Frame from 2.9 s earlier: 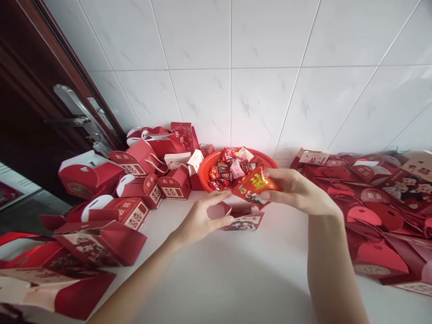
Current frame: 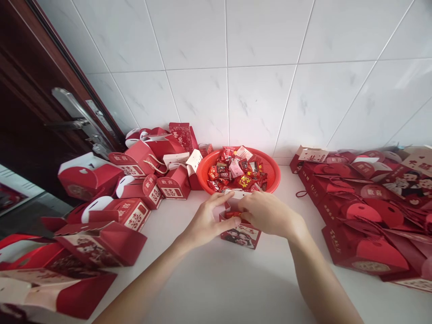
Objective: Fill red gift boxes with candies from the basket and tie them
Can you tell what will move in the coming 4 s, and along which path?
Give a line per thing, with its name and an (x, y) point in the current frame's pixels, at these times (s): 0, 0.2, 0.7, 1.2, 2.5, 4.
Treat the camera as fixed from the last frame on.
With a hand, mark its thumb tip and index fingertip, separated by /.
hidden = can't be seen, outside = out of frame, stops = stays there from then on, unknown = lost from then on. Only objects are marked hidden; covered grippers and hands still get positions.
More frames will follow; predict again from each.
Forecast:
red gift box with cartoon couple in suit and dress: (242, 230) (241, 231) (239, 229) (239, 225) (248, 215) (259, 204)
left hand: (240, 219)/(236, 191) (240, 219)/(236, 191) (237, 221)/(236, 191) (230, 217)/(232, 191) (239, 185)/(240, 180) (249, 179)/(251, 178)

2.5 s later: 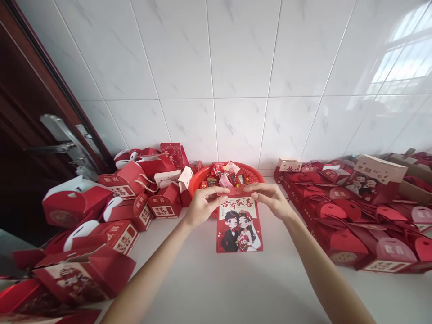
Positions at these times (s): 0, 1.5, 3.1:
red gift box with cartoon couple in suit and dress: (239, 222) (248, 211) (360, 180)
left hand: (229, 196)/(230, 192) (237, 190)/(239, 189) (269, 291)/(261, 294)
right hand: (250, 194)/(245, 194) (258, 187)/(258, 190) (367, 167)/(385, 159)

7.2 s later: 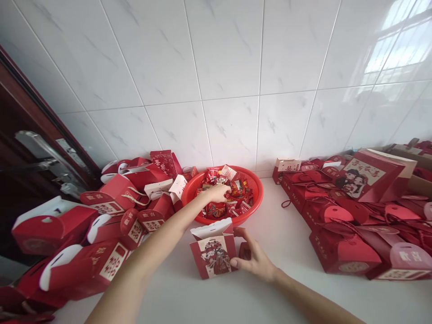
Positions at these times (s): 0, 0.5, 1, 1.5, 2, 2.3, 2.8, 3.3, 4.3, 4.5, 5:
red snack packet with gold characters: hidden (231, 187) (232, 181) (221, 178) (221, 188) (221, 189) (224, 189) (223, 190) (231, 182) (238, 183) (240, 181)
pink wrapped candy: hidden hidden hidden hidden hidden hidden hidden hidden (220, 198) (221, 198) (222, 183)
left hand: (225, 201)/(229, 198) (222, 183)/(224, 182) (222, 186)/(224, 180) (222, 182)/(224, 177) (219, 181)/(221, 182) (217, 180)/(217, 180) (214, 177)/(215, 177) (214, 177)/(214, 177) (217, 184)/(220, 179) (220, 197)/(225, 192) (219, 185)/(219, 181)
right hand: (230, 261)/(230, 234) (247, 190)/(248, 185) (236, 170)/(236, 175) (228, 178)/(230, 179) (225, 189)/(225, 187) (226, 185)/(232, 189) (231, 179)/(236, 190) (231, 179)/(237, 186) (233, 177)/(231, 179) (239, 177)/(240, 177) (237, 178)/(237, 177)

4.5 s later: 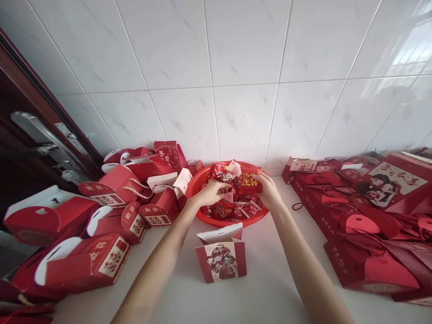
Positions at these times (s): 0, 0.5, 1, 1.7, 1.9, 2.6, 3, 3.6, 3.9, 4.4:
pink wrapped candy: (228, 195) (231, 180) (231, 181) (234, 179) (234, 182) (234, 180) (235, 184) (219, 179) (219, 185) (219, 185)
left hand: (227, 194)/(232, 189) (228, 182)/(228, 178) (229, 182)/(227, 178) (224, 174)/(223, 184) (224, 184)/(224, 178) (226, 181)/(225, 173) (226, 178)/(226, 174) (215, 197)/(225, 191) (214, 212)/(221, 203) (218, 207)/(217, 200)

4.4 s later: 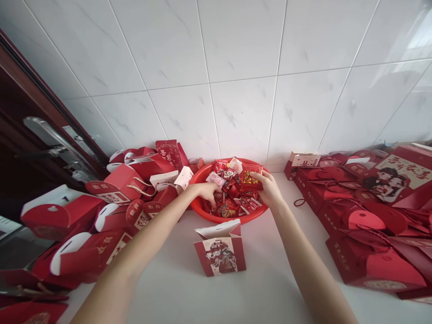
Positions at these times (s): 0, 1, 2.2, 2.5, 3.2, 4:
left hand: (219, 203)/(218, 197) (222, 173)/(221, 166) (208, 206)/(215, 195) unknown

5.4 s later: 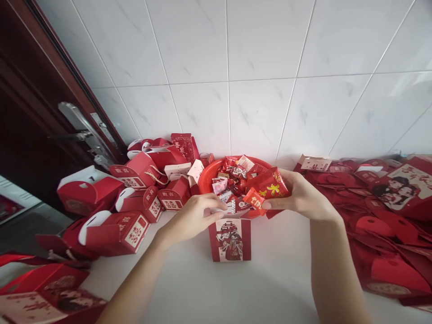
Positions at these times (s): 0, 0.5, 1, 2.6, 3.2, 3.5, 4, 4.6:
red gift box with couple in traditional robes: (230, 237) (233, 238) (234, 239) (238, 245) (236, 235) (234, 231) (235, 222) (236, 226)
red snack packet with gold characters: (270, 189) (245, 200) (242, 201) hidden hidden hidden hidden hidden
small orange-red wrapped candy: (254, 199) (233, 213) (234, 224) hidden hidden hidden hidden hidden
left hand: (225, 212)/(230, 214) (227, 234)/(235, 212) (228, 237)/(236, 212) (232, 240)/(243, 216) (228, 221)/(237, 210) (227, 212)/(235, 196) (228, 203)/(230, 185) (225, 198)/(226, 184)
right hand: (264, 204)/(256, 180) (241, 214)/(245, 207) (238, 215)/(235, 203) (240, 233)/(230, 240) (249, 229)/(242, 205) (245, 217)/(247, 213) (245, 196)/(244, 196) (245, 192)/(238, 185)

